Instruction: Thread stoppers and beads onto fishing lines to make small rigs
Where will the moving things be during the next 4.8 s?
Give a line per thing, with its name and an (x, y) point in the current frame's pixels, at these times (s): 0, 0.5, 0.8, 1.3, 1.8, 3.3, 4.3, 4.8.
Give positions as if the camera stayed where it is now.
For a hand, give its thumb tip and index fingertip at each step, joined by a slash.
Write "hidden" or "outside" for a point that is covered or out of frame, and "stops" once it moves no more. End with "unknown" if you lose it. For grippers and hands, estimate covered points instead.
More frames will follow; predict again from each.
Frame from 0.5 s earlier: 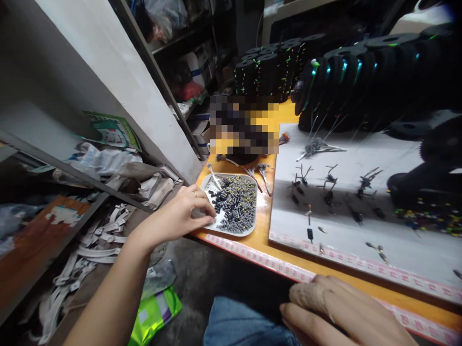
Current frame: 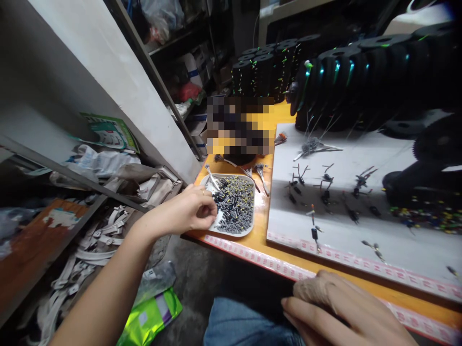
fishing line rig with black sleeve and stoppers: hidden (321, 232) (311, 231) (318, 236) (314, 236) (315, 237) (311, 234) (314, 231)
tiny metal swivel: hidden (253, 260) (263, 270) (282, 288) (304, 310) (317, 322) stops
left hand: (212, 217)/(212, 222) (246, 254)/(245, 255) (299, 297)/(295, 288) (303, 297)/(302, 296) (305, 313)/(302, 309) (315, 325)/(315, 317) (321, 336)/(314, 317) (317, 336)/(314, 318)

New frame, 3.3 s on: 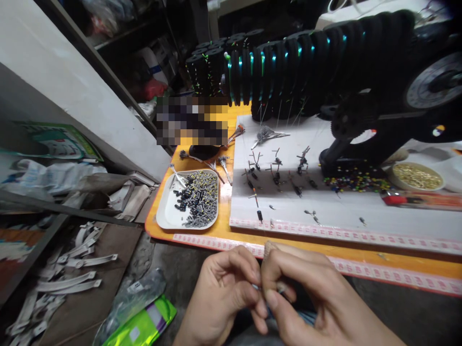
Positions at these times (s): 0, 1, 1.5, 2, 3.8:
fishing line rig with black sleeve and stoppers: (260, 215) (257, 214) (258, 211) (257, 212) (254, 204)
left hand: (254, 291)/(256, 284) (259, 299)/(253, 285) (258, 300)/(253, 286) (262, 303)/(256, 288) (262, 329)/(267, 335)
right hand: (274, 299)/(275, 318) (272, 294)/(275, 316) (264, 285)/(271, 317) (264, 290)/(272, 319) (268, 259)/(259, 264)

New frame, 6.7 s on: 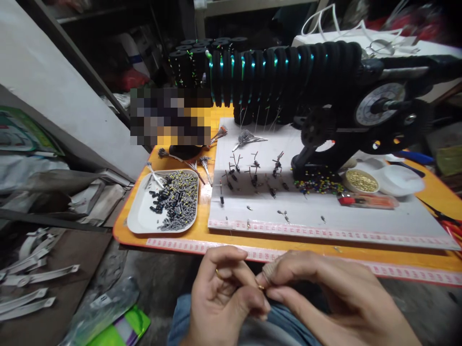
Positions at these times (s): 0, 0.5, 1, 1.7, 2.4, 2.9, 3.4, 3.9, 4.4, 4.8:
fishing line rig with black sleeve and stoppers: (222, 201) (226, 200) (234, 215) (240, 221) (244, 206) (248, 218) (250, 221) (237, 224) (227, 216) (233, 219)
tiny metal swivel: (261, 286) hidden hidden (254, 278) hidden hidden hidden hidden hidden (256, 238)
left hand: (256, 296)/(241, 257) (268, 318)/(245, 276) (244, 271)/(254, 267) (254, 287)/(251, 257) (247, 275)/(309, 259) (236, 256)/(244, 228) (263, 253)/(281, 245) (238, 251)/(250, 253) (235, 241)/(245, 243) (246, 240)/(260, 243)
right hand: (278, 288)/(275, 291) (271, 292)/(270, 316) (307, 316)/(312, 343) (266, 270)/(274, 276) (263, 251)/(263, 253) (282, 267)/(280, 269) (296, 255)/(297, 250) (280, 255)/(272, 254) (287, 251)/(289, 267) (270, 257)/(260, 262)

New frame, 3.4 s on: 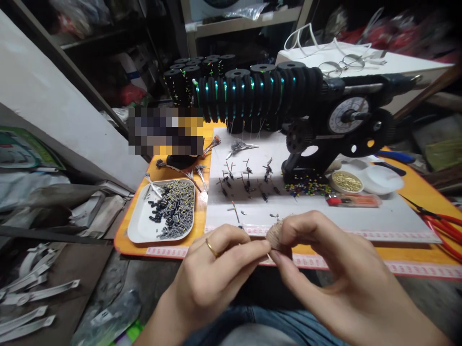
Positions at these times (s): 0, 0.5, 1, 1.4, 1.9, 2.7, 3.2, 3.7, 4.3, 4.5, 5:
fishing line rig with black sleeve and stoppers: (240, 226) (228, 229) (220, 222) (225, 224) (223, 221) (221, 223) (225, 214) (229, 220) (223, 222) (216, 225) (219, 226)
tiny metal swivel: hidden hidden hidden (246, 241) (239, 246) (236, 239) (234, 235) (237, 238) (240, 241) (240, 243) (240, 246)
left hand: (254, 255)/(268, 247) (231, 255)/(240, 255) (229, 245)/(237, 247) (237, 244)/(249, 246) (235, 242)/(237, 246) (234, 249)/(244, 241) (231, 238)/(230, 239) (237, 242)/(233, 243) (233, 247)/(237, 251) (229, 249)/(230, 256) (230, 253)/(238, 249)
right hand: (283, 255)/(280, 250) (269, 256)/(256, 255) (275, 252)/(274, 266) (261, 259)/(251, 264) (250, 245)/(240, 239) (251, 242)/(247, 250) (253, 238)/(240, 235) (245, 242)/(240, 243) (248, 246)/(242, 243) (252, 243)/(251, 248) (251, 249)/(251, 255)

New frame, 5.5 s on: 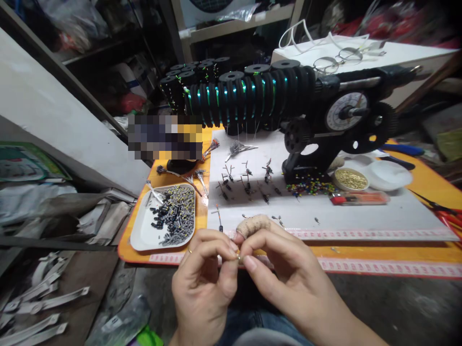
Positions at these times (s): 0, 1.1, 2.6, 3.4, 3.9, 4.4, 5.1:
fishing line rig with black sleeve and stoppers: (221, 229) (229, 233) (222, 219) (223, 212) (217, 214) (218, 215) (235, 209)
tiny metal swivel: (239, 257) (247, 261) hidden hidden hidden hidden hidden
left hand: (234, 252)/(236, 261) (245, 261)/(244, 264) (224, 231)/(226, 221) (214, 232)/(219, 234) (209, 229)/(212, 232) stops
right hand: (245, 260)/(243, 270) (261, 259)/(245, 262) (253, 239)/(247, 236) (243, 237)/(237, 235) (237, 241)/(234, 236) (240, 240)/(235, 236) (252, 241)/(243, 234)

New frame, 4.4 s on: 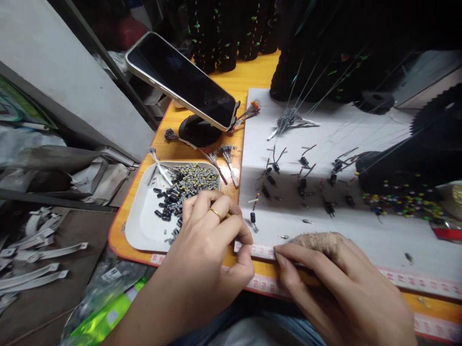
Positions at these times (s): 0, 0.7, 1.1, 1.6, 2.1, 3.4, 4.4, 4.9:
fishing line rig with black sleeve and stoppers: (253, 217) (282, 215) (283, 215) (272, 218) (293, 256) (339, 315) (323, 291) (359, 315)
left hand: (239, 240)/(246, 248) (239, 239)/(246, 248) (240, 238)/(245, 248) (240, 237)/(243, 245) (266, 326)/outside unknown
right hand: (283, 261)/(278, 255) (301, 266)/(295, 259) (300, 268)/(295, 259) (301, 267)/(294, 259) (347, 326)/(354, 336) unknown

